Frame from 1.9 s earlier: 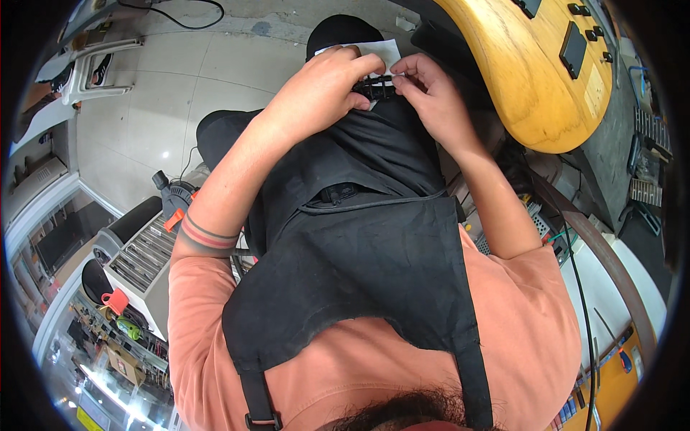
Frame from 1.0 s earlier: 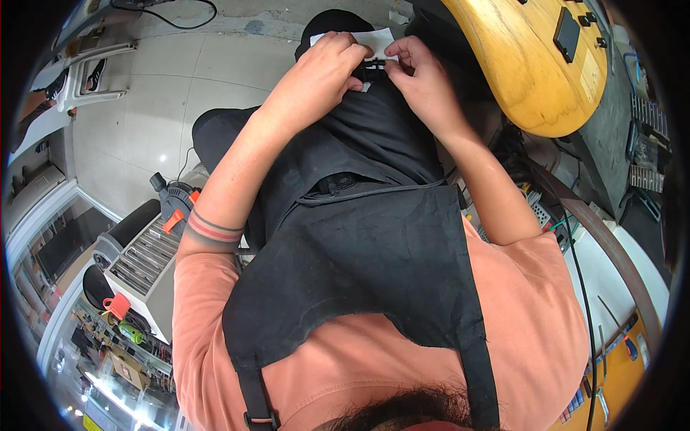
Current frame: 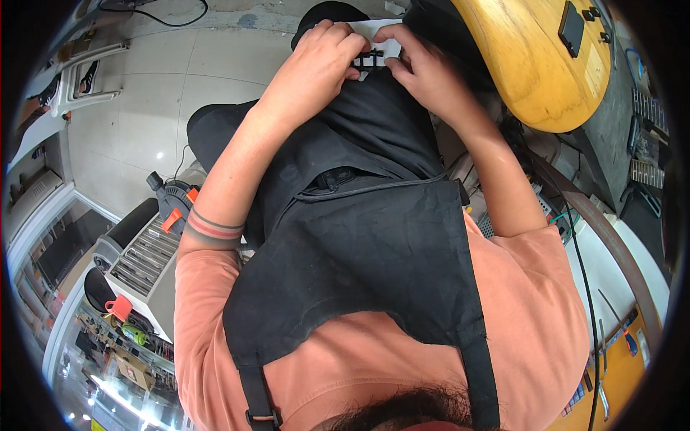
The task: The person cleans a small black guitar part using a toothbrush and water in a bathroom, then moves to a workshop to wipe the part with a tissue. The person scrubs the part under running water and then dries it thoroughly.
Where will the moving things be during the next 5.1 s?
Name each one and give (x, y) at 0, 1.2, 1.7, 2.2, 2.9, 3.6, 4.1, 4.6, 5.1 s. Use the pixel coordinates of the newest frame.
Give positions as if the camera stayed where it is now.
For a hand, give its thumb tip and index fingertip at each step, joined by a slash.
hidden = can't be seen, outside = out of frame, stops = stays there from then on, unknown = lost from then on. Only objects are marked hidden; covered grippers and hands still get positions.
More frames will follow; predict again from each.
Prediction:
black metal guitar bridge: (367, 60) (329, 77) (325, 79) (327, 81) (331, 87) (329, 82) (327, 84) stops
white tissue: (375, 36) (346, 88) (348, 87) (348, 94) (344, 107) (338, 107) stops
left hand: (356, 70)/(366, 46) (313, 77)/(322, 57) (308, 82)/(318, 57) (309, 87)/(322, 63) (311, 83)/(323, 68) (304, 88)/(311, 68) (303, 83)/(311, 74) (294, 84)/(301, 72) (303, 88)/(314, 76)
right hand: (394, 63)/(384, 38) (347, 40)/(341, 40) (344, 28)/(343, 33) (349, 59)/(343, 55) (344, 74)/(345, 62) (350, 74)/(341, 64) (343, 71)/(335, 63) (349, 64)/(337, 62) (344, 67)/(335, 66)

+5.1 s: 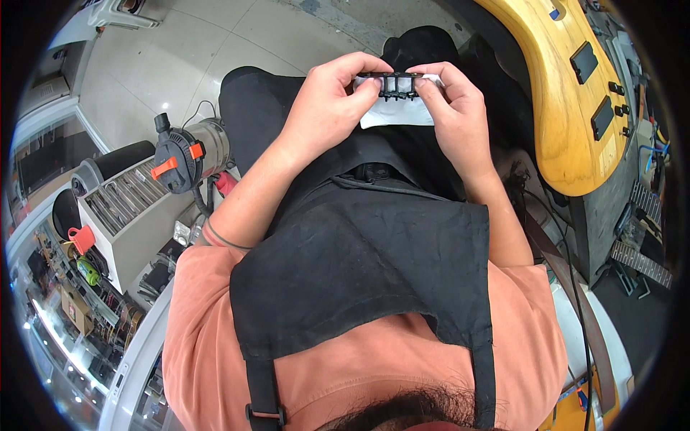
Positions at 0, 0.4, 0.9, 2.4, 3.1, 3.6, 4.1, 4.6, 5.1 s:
black metal guitar bridge: (395, 85) (396, 88) (398, 91) (380, 76) (384, 83) (372, 76) (373, 81) stops
white tissue: (398, 109) (422, 93) (401, 111) (404, 72) (436, 63) (455, 61) (396, 60) (405, 58) (394, 73)
left hand: (377, 82)/(387, 77) (372, 84)/(387, 72) (381, 88)/(389, 79) (361, 52)/(390, 56) (365, 60)/(390, 59) (343, 53)/(380, 55) (346, 55)/(381, 61) (352, 54)/(386, 63) (348, 56)/(378, 58)
right hand: (418, 80)/(410, 75) (414, 93)/(417, 79) (411, 93)/(412, 84) (430, 66)/(413, 62) (449, 42)/(439, 40) (476, 54)/(464, 47) (412, 88)/(397, 59) (422, 85)/(406, 56) (414, 101)/(392, 78)

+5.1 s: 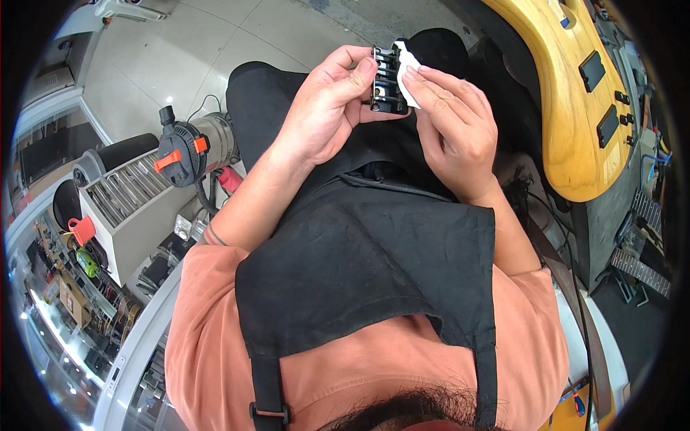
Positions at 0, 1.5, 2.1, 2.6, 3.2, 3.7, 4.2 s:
black metal guitar bridge: (389, 81) (400, 87) (404, 100) (407, 89) (378, 55) (377, 65) (391, 74)
white tissue: (408, 73) (424, 98) (431, 92) (436, 90) (441, 108) (413, 116) (408, 92)
left hand: (363, 54)/(391, 58) (385, 72)/(389, 48) (394, 85)/(396, 64) (393, 72)/(396, 48) (355, 43)/(349, 22) (355, 47)/(354, 28) (387, 73)/(393, 48)
right hand: (426, 102)/(406, 79) (424, 70)/(416, 67) (424, 60)/(414, 59) (438, 69)/(426, 60) (447, 74)/(436, 74) (412, 89)/(407, 81) (414, 68)/(409, 18)

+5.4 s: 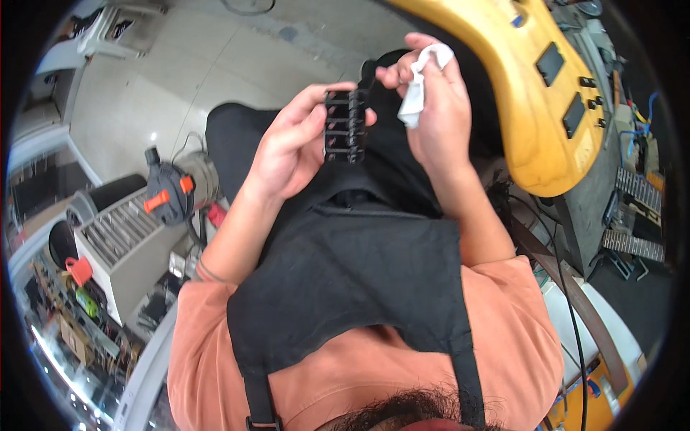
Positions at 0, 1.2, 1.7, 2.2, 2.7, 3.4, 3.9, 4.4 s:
black metal guitar bridge: (345, 126) (337, 107) (336, 110) (282, 89) (291, 98) (303, 112) (312, 112) (314, 127)
white tissue: (419, 84) hidden (396, 72) (400, 79) (299, 95) (329, 121) (350, 139) hidden
left hand: (322, 103)/(352, 84) (331, 109)/(341, 94) (311, 86)/(347, 79) (254, 48)/(311, 37) (269, 54)/(334, 25) (261, 67)/(323, 41) (275, 68)/(343, 55) (310, 116)/(318, 104)
right hand: (431, 56)/(407, 40) (343, 95)/(312, 51) (402, 42)/(383, 1) (410, 52)/(388, 30) (295, 107)/(281, 37) (388, 54)/(369, 46) (333, 105)/(322, 128) (339, 139)/(343, 139)

